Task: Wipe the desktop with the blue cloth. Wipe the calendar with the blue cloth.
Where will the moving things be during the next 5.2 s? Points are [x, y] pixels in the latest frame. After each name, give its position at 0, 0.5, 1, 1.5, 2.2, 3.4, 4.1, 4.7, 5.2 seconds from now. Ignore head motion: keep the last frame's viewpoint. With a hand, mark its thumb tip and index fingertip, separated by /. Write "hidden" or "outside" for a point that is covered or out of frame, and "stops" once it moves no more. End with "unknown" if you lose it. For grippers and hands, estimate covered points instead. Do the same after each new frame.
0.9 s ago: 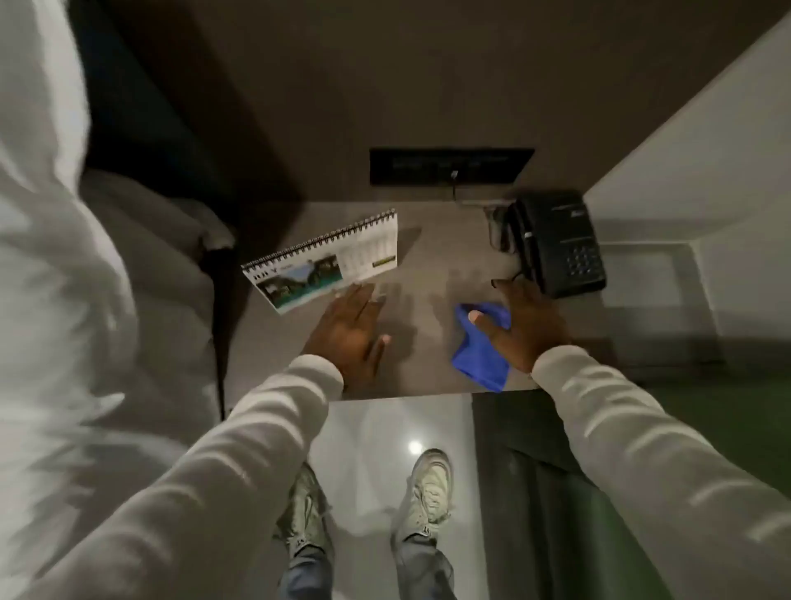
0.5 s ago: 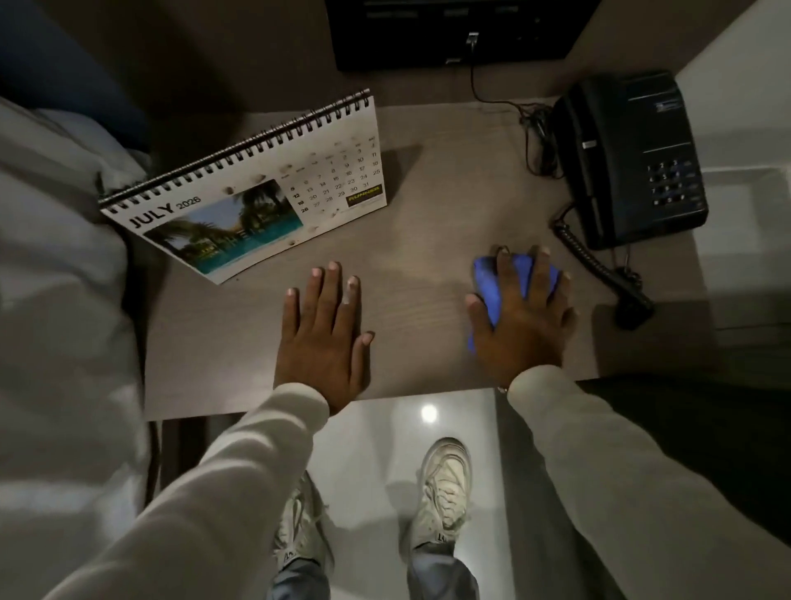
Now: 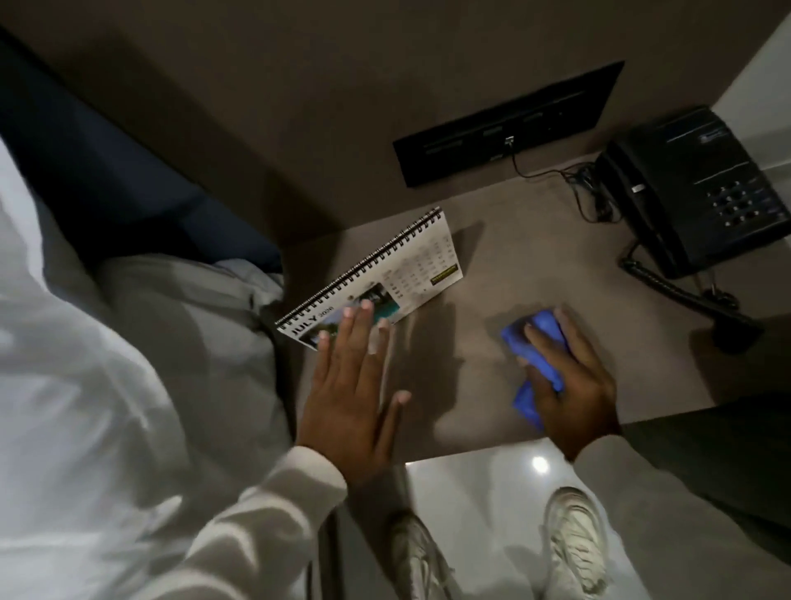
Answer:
blue cloth: [535, 361] [402, 355] [364, 323] [361, 322] [358, 322] [403, 308] [373, 332] [395, 312] [357, 409]
left hand: [405, 387]/[383, 319] [352, 322]/[363, 236] [349, 334]/[376, 247] [353, 333]/[376, 247] [354, 333]/[378, 248] [357, 334]/[385, 253] [356, 334]/[386, 255] [354, 335]/[382, 255] [353, 332]/[379, 255]
right hand: [535, 369]/[535, 331] [403, 345]/[418, 313] [380, 302]/[416, 281] [365, 311]/[393, 289] [354, 320]/[369, 291] [407, 298]/[422, 277] [378, 321]/[397, 302] [399, 302]/[416, 288] [357, 383]/[368, 342]

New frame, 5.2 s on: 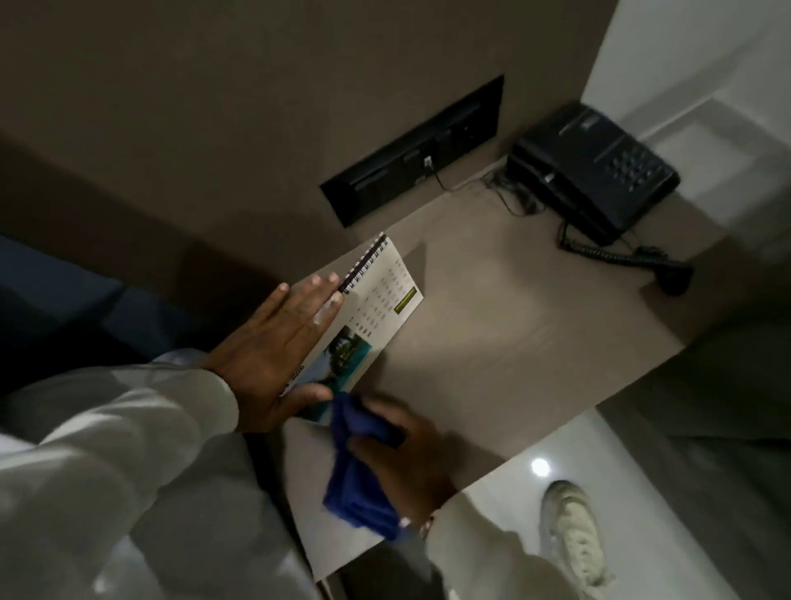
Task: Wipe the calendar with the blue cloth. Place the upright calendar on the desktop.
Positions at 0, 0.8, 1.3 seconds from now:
blue cloth: [361, 468] [550, 358] [550, 358]
spiral-bound desk calendar: [355, 328] [344, 334] [329, 278]
left hand: [333, 384]/[338, 296] [234, 394]/[264, 376] [197, 278]/[256, 285]
right hand: [351, 439]/[350, 391] [431, 261]/[425, 214] [414, 244]/[418, 175]

